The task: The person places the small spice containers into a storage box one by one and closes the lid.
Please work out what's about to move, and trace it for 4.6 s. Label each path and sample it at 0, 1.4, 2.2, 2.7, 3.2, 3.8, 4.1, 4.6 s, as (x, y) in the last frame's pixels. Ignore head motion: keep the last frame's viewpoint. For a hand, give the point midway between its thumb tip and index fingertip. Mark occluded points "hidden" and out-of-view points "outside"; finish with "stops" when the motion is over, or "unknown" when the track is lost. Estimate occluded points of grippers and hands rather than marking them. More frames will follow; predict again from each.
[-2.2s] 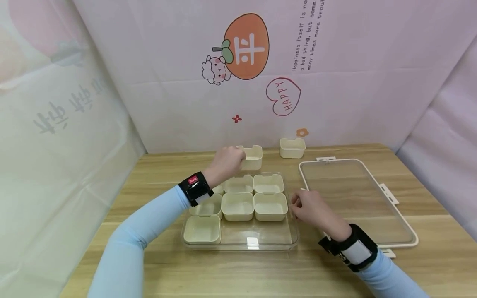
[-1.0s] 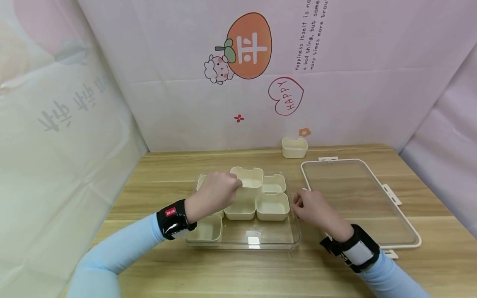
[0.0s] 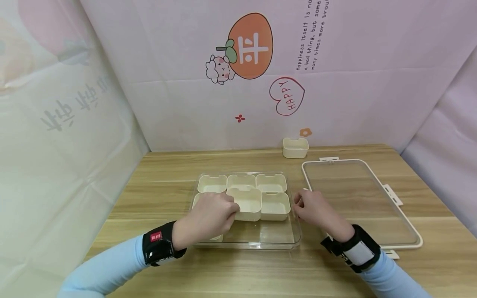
small cream plastic container: (245, 203) (245, 225) stops
left hand: (232, 214) (232, 234) (231, 236) (230, 236) (230, 238) (232, 237) stops

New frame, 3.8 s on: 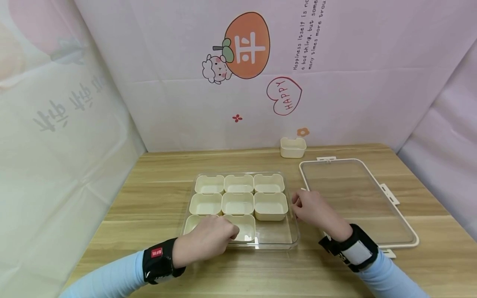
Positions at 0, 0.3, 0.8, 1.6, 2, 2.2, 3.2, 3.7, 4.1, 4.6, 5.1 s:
left hand: (230, 237) (231, 237) (233, 236) (274, 185) (285, 164) (287, 157) (288, 143) (291, 145) (293, 148) (294, 148) (295, 144)

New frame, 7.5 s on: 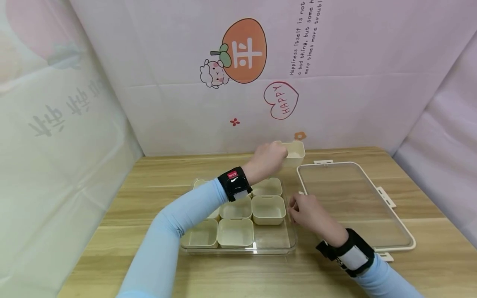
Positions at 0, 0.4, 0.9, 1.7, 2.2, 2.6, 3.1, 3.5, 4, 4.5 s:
small cream plastic container: (292, 153) (286, 163) (279, 176) (273, 194) (274, 209) (275, 218) (275, 227) (274, 229) stops
left hand: (283, 159) (276, 170) (267, 183) (256, 203) (254, 217) (257, 228) (258, 237) (261, 238) (265, 240) (266, 241)

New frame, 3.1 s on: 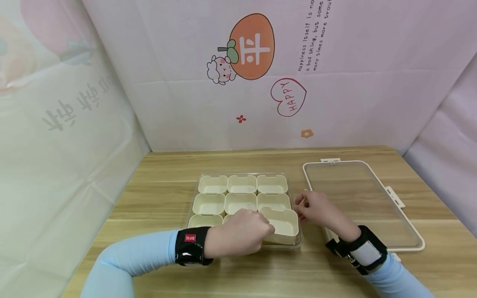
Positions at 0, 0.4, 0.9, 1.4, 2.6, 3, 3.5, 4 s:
left hand: (263, 234) (266, 235) (270, 238) (271, 239) (275, 236) (251, 203) (215, 177) (201, 182)
right hand: (299, 208) (299, 207) (299, 207) (299, 207) (299, 207) (304, 204) (326, 199) (346, 199)

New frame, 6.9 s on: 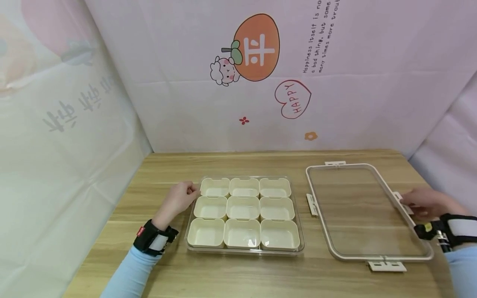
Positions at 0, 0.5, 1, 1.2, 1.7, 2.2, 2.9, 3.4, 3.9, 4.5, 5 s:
clear lid with white rim and latches: (364, 208) (362, 207) (360, 205) (359, 205) (354, 199) (355, 198) (354, 196) hidden hidden (355, 187) (354, 186)

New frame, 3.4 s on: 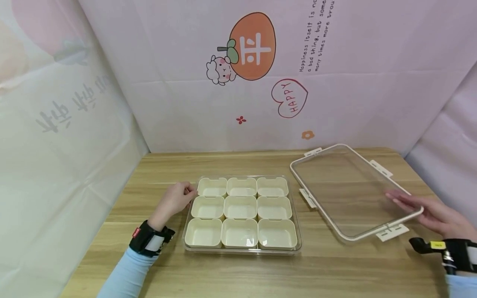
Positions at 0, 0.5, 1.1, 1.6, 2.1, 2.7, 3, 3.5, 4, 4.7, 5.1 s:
clear lid with white rim and latches: hidden hidden (352, 185) (351, 184) (349, 183) (345, 183) (344, 181) (334, 177) (322, 180) (303, 183) (293, 186)

